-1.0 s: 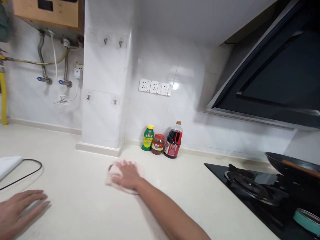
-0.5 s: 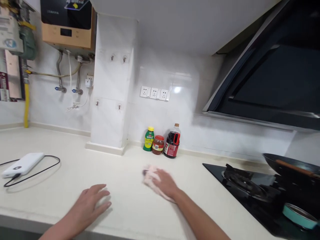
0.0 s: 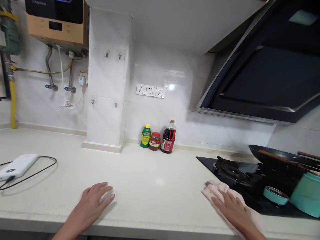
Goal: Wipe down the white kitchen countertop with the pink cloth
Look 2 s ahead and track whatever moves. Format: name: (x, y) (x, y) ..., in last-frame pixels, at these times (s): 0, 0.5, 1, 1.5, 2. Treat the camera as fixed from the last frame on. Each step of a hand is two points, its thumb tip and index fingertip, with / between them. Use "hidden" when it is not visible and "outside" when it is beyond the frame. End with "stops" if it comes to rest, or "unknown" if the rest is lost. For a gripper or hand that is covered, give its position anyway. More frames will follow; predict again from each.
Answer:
pink cloth: (142, 186) (124, 200) (156, 213) (232, 224) (134, 221)
left hand: (111, 197)/(113, 191) (108, 194)/(112, 187) (108, 192)/(109, 187) (110, 195)/(112, 189) (110, 208)/(113, 193)

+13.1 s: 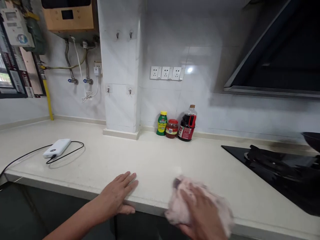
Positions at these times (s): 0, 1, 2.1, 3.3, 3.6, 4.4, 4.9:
pink cloth: (196, 205) hidden (239, 179) (215, 171) (195, 159) (153, 168) (183, 177)
left hand: (130, 214)/(140, 184) (150, 206)/(156, 185) (149, 195)/(153, 179) (148, 195)/(151, 181) (148, 196)/(151, 182) (149, 198)/(152, 182) (145, 196)/(148, 184)

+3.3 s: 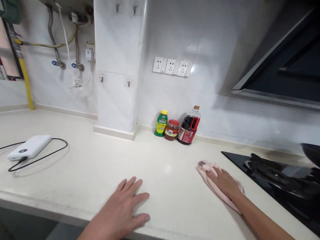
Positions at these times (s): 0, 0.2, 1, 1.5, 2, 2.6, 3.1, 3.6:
pink cloth: (218, 182) (197, 166) (150, 178) (185, 190) (223, 204) (138, 214) (183, 205) (228, 196)
left hand: (145, 218)/(149, 197) (144, 220)/(149, 198) (147, 224)/(150, 201) (142, 222)/(145, 204) (122, 210)/(125, 195) (119, 193)/(120, 193) (121, 203)/(123, 192) (122, 204)/(124, 191)
right hand: (208, 173)/(209, 169) (186, 157)/(191, 156) (146, 182)/(141, 168) unknown

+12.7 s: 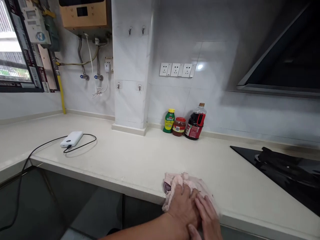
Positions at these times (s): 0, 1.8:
left hand: (202, 211)/(203, 198) (164, 184)/(163, 175)

